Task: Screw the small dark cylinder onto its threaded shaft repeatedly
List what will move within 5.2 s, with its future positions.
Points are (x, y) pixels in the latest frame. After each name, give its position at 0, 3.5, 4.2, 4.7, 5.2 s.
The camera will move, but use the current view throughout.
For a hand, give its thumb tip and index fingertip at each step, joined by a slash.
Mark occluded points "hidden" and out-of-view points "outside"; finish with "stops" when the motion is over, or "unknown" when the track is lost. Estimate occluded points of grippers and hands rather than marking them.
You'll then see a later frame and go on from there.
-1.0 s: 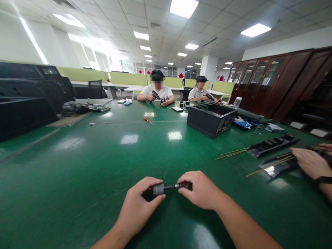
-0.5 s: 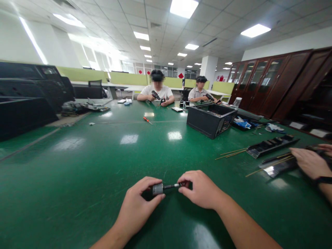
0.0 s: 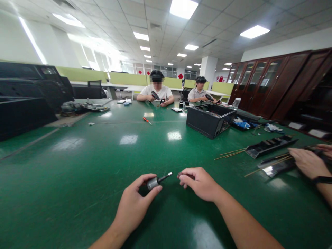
silver metal rotor with threaded shaft: (153, 183) hidden hidden (160, 188) (162, 194)
small dark cylinder: (181, 177) hidden hidden hidden (183, 190)
right hand: (179, 177)/(177, 182) (172, 212)/(166, 197) (171, 212)/(165, 197) (183, 187)/(175, 174) (177, 200)/(170, 185)

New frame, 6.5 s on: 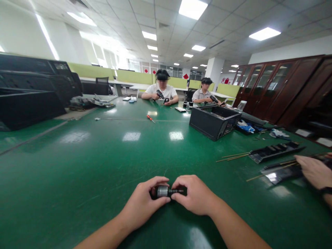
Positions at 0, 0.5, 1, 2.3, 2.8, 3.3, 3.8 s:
small dark cylinder: (183, 191) (182, 191) (182, 191) (184, 190) (186, 189) (188, 187) (188, 185)
right hand: (174, 197)/(173, 194) (174, 199)/(173, 194) (175, 198)/(174, 194) (177, 197)/(176, 192) (178, 195)/(177, 194) (180, 194)/(180, 193) (182, 191)/(181, 191)

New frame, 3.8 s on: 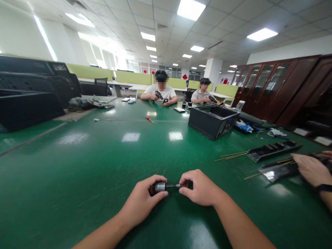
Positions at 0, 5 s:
silver metal rotor with threaded shaft: (160, 187) (129, 174)
left hand: (166, 193)/(168, 185) (140, 173)/(132, 161)
right hand: (181, 191)/(180, 191) (174, 192)/(168, 171)

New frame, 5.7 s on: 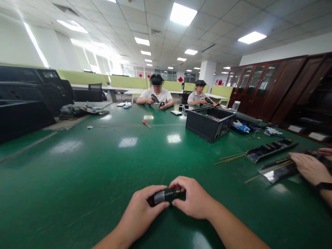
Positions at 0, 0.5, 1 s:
left hand: (167, 203)/(169, 190) (165, 207)/(165, 198) (166, 208)/(166, 199)
right hand: (175, 203)/(169, 191) (173, 205)/(169, 199) (171, 204)/(169, 202)

